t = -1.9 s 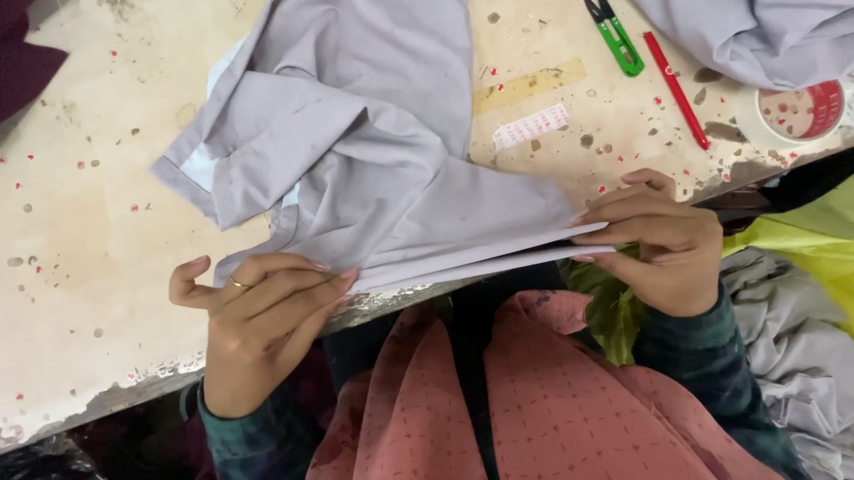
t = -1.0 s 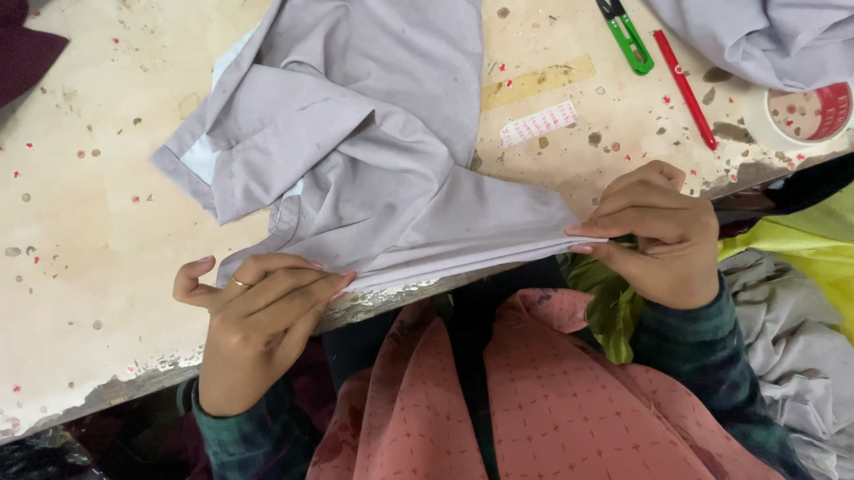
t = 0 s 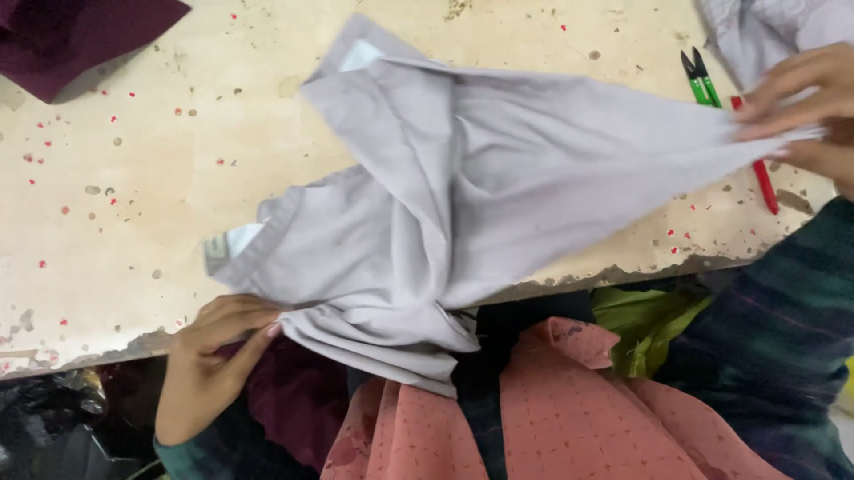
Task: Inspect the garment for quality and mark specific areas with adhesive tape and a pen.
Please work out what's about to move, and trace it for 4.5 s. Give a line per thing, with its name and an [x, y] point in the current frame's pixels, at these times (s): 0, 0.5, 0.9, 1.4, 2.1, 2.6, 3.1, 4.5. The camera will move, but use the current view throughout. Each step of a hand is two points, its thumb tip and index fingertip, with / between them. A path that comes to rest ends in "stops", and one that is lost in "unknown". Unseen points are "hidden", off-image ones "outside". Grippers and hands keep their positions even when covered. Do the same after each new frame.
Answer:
light grey shirt with pale blue lining: [434, 207] [397, 230] [394, 225] [394, 230] [363, 222] [384, 244] [445, 141] hidden
left hand: [281, 329]/[286, 317] [299, 334]/[314, 329] [300, 329]/[313, 323] [300, 337]/[314, 329] [140, 335]/[131, 335] [86, 285]/[93, 287] [96, 256]/[112, 261] [443, 246]/[437, 207]
right hand: [755, 149]/[732, 129] [407, 105]/[388, 64] [386, 111]/[355, 59] [380, 114]/[362, 77] [662, 38]/[690, 14] [759, 109]/[762, 96] [824, 173]/[816, 164] unknown

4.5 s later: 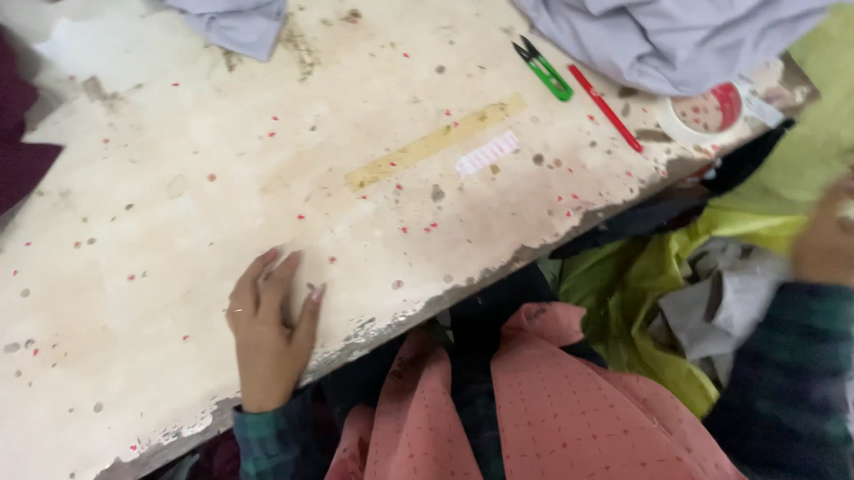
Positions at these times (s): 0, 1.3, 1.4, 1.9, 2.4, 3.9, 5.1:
light grey shirt with pale blue lining: [237, 20] [248, 98] [252, 109] [297, 205] [268, 93] [331, 185] [256, 175]
left hand: [316, 291]/[297, 260] [278, 298]/[261, 281] [269, 309]/[259, 294] [164, 389]/[199, 382] outside/[6, 335] [188, 300]/[184, 278] [210, 298]/[201, 294]

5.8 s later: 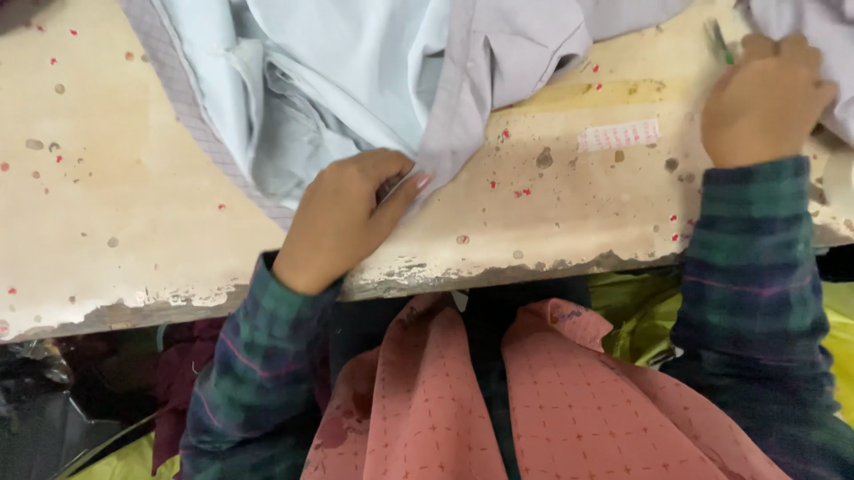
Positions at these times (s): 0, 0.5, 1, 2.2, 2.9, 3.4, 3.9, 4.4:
light grey shirt with pale blue lining: [374, 73] [381, 8] [366, 8] [361, 34] stops
green thread snips: [722, 48] [680, 91] [553, 64] [474, 118] [473, 118] [491, 121] [491, 116] [466, 117]
left hand: [422, 176]/[405, 196] [452, 89]/[411, 127] [444, 101]/[457, 98] [441, 104]/[451, 110] [443, 107]/[453, 114] [447, 106]/[451, 126] [445, 108]/[456, 110] [444, 110]/[455, 109]
right hand: [743, 63]/[753, 50] [661, 105]/[702, 100] [538, 96]/[520, 75] [488, 144]/[481, 134] [488, 143]/[478, 132] [486, 141]/[480, 138] [488, 141]/[481, 136] [483, 141]/[472, 134]

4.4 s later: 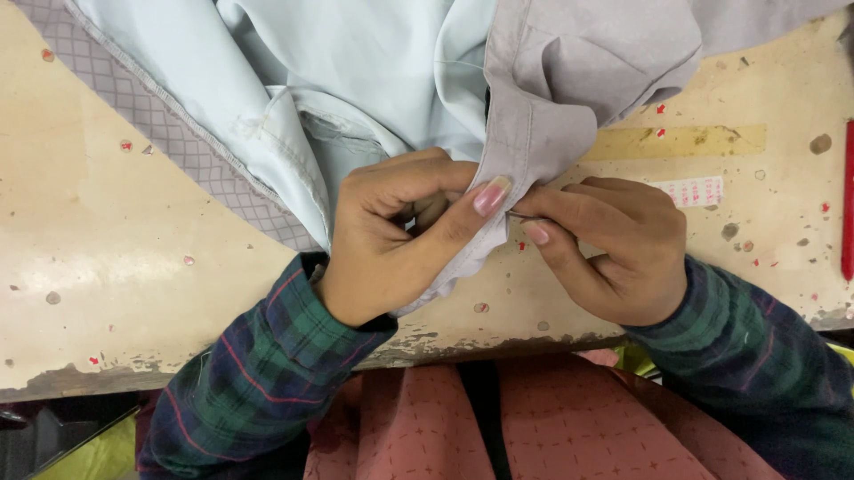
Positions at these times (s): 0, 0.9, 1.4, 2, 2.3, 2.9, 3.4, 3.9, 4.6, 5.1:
green thread snips: [531, 220] [532, 229] [519, 236] [503, 243] [503, 243] [504, 241] [570, 242] [515, 243] [515, 242] [612, 221]
left hand: [494, 193]/[508, 187] [504, 195]/[508, 209] [485, 179]/[494, 176] [489, 186]/[497, 182] [488, 187]/[499, 185] [496, 190]/[505, 187] [499, 196]/[513, 191] [492, 196]/[507, 187] [496, 197]/[509, 195] [499, 201]/[509, 198]
right hand: [537, 222]/[519, 204] [537, 238]/[526, 227] [513, 256]/[491, 231] [513, 246]/[492, 226] [512, 248]/[493, 225] [512, 246]/[498, 225] [545, 239]/[531, 240] [521, 248]/[504, 225] [522, 248]/[504, 225] [586, 217]/[555, 205]

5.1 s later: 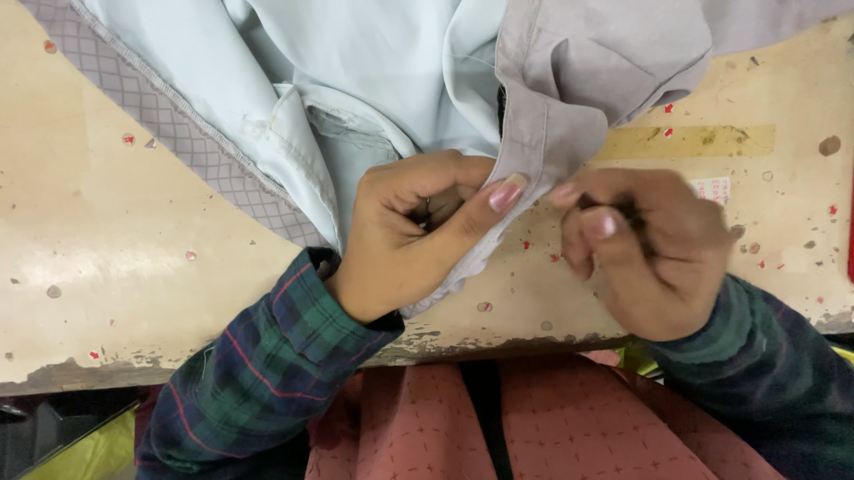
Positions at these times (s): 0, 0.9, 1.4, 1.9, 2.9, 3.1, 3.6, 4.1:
light grey shirt with pale blue lining: [394, 80] [397, 80] [399, 81] [391, 79] [433, 36] [413, 69] [384, 121] [377, 260]
green thread snips: [624, 216] [538, 224] [537, 227] [561, 295] outside outside outside outside
left hand: [511, 194]/[520, 191] [507, 189]/[519, 188] [514, 190]/[520, 195] [514, 184]/[521, 189] [520, 210]/[540, 193] [216, 281]/[238, 247] [200, 291]/[117, 235] outside
right hand: [598, 212]/[566, 199] [538, 229]/[526, 209] [541, 237]/[531, 218] [559, 286]/[533, 285] outside outside [809, 202]/[812, 140] outside

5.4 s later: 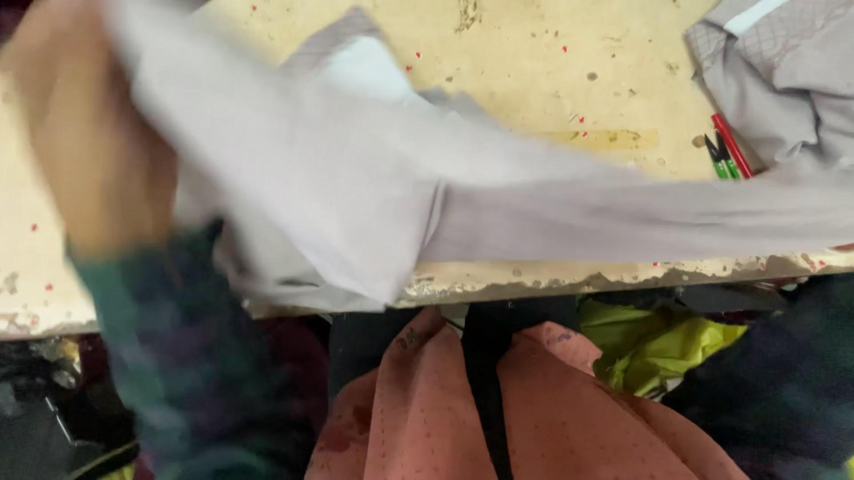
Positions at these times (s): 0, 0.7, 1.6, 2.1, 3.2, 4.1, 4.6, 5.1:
light grey shirt with pale blue lining: [387, 187] [419, 106] [475, 178] [479, 179] [484, 179] [488, 199] [495, 215] [486, 188]
right hand: [777, 215]/[779, 198] [824, 198]/[831, 183] [640, 195]/[647, 155] [636, 196]/[634, 161] [606, 224]/[625, 170] [673, 115]/[672, 103] [642, 83]/[647, 52] unknown

